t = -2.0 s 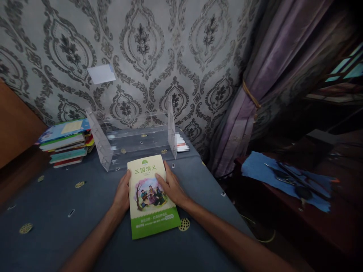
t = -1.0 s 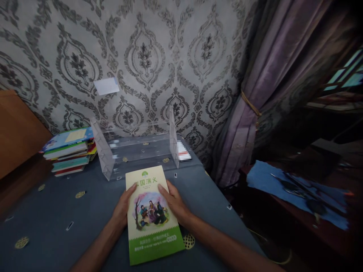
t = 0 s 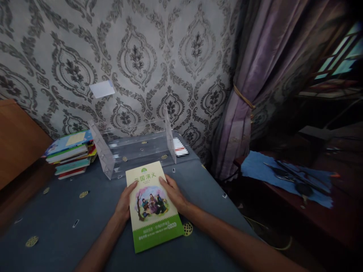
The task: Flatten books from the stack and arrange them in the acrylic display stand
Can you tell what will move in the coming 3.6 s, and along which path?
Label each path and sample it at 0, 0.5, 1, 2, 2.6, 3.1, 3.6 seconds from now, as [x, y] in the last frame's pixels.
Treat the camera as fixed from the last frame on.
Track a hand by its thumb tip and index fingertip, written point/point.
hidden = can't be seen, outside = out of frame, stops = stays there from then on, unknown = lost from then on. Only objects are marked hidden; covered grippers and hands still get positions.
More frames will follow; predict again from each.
cream and green illustrated book: [152, 203] [152, 203] [153, 202] [151, 182] [149, 174] [149, 173] [150, 162]
left hand: [140, 182]/[142, 177] [140, 182]/[141, 177] [140, 182]/[143, 177] [143, 185]/[144, 176] [139, 180]/[140, 172] [139, 180]/[140, 171] [141, 170]/[142, 162]
right hand: [158, 177]/[155, 178] [159, 176]/[156, 179] [160, 175]/[158, 179] [164, 179]/[160, 177] [165, 173]/[161, 171] [165, 173]/[161, 171] [163, 161]/[164, 163]

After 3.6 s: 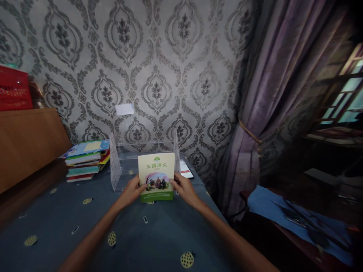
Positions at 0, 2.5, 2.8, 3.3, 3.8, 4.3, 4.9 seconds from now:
cream and green illustrated book: [157, 178] [162, 119] stops
left hand: [147, 184]/[148, 177] [153, 119]/[153, 114] [151, 120]/[151, 118] [151, 119]/[152, 121] [153, 120]/[150, 121] [145, 127]/[141, 121] [104, 151]/[100, 146]
right hand: [169, 179]/[169, 182] [173, 121]/[172, 121] [175, 123]/[172, 124] [175, 124]/[171, 125] [176, 120]/[173, 127] [181, 126]/[178, 126] [150, 219]/[142, 213]

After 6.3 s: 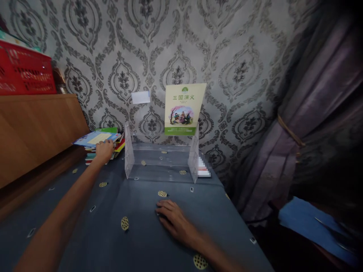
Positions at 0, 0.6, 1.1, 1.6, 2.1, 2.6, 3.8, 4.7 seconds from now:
blue book with yellow text panel: [98, 139] [96, 144] [94, 150] [91, 167] [100, 192] [100, 196] [146, 220] [181, 236]
left hand: [111, 146]/[111, 142] [100, 155]/[101, 146] [96, 161]/[98, 150] [93, 184]/[94, 172] [97, 178]/[95, 174] [92, 180]/[89, 177] [129, 205]/[120, 206] [157, 208]/[165, 205]
right hand: [162, 219]/[156, 212] [161, 218]/[155, 212] [161, 218]/[154, 212] [160, 218]/[154, 212] [160, 218]/[154, 212] [159, 218]/[153, 212] [163, 218]/[159, 215] [162, 226]/[160, 216]

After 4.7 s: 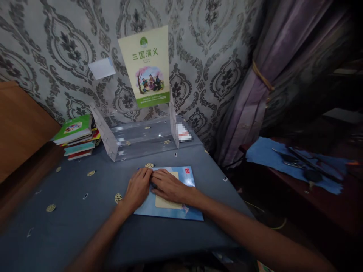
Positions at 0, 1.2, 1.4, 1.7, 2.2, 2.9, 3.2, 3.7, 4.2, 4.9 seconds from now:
blue book with yellow text panel: [169, 193] [163, 198] [159, 195] [161, 195] stops
left hand: [146, 178]/[153, 174] [169, 180]/[171, 169] [174, 182]/[176, 171] [169, 181]/[171, 170] [141, 172]/[143, 167] [141, 172]/[144, 166] [140, 172]/[143, 166] [140, 172]/[143, 166] [141, 172]/[143, 167] [170, 173]/[170, 163]
right hand: [152, 191]/[149, 184] [183, 204]/[178, 189] [182, 211]/[176, 198] [180, 194]/[176, 193] [151, 183]/[146, 180] [144, 179]/[141, 168] [149, 178]/[146, 168] [163, 170]/[159, 164] [169, 161]/[164, 159] [170, 156]/[165, 155]

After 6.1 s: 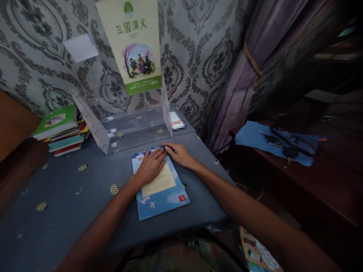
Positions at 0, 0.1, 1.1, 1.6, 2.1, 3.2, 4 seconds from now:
blue book with yellow text panel: [157, 181] [157, 181] [156, 169] stops
left hand: [165, 161]/[168, 153] [166, 162]/[168, 153] [163, 152]/[166, 144] [163, 153]/[166, 149] [164, 155]/[166, 150] [166, 159]/[170, 153] [166, 165]/[172, 161]

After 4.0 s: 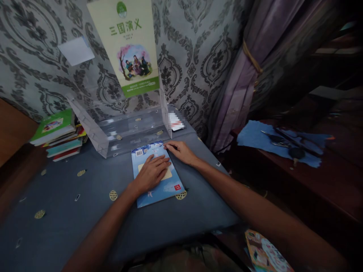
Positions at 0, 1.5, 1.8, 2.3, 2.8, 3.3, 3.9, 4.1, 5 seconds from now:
left hand: [166, 169]/[172, 165] [178, 203]/[175, 169] [178, 199]/[176, 168] [177, 198]/[178, 173] [176, 198]/[178, 175] [176, 197]/[180, 185] [173, 200]/[181, 188] [173, 203]/[179, 189] [143, 220]/[149, 203]
right hand: [166, 146]/[162, 148] [168, 158]/[163, 155] [168, 157]/[163, 155] [168, 159]/[163, 155] [167, 160]/[162, 155] [168, 164]/[163, 156] [172, 175]/[166, 165] [173, 183]/[167, 170] [172, 193]/[167, 172]

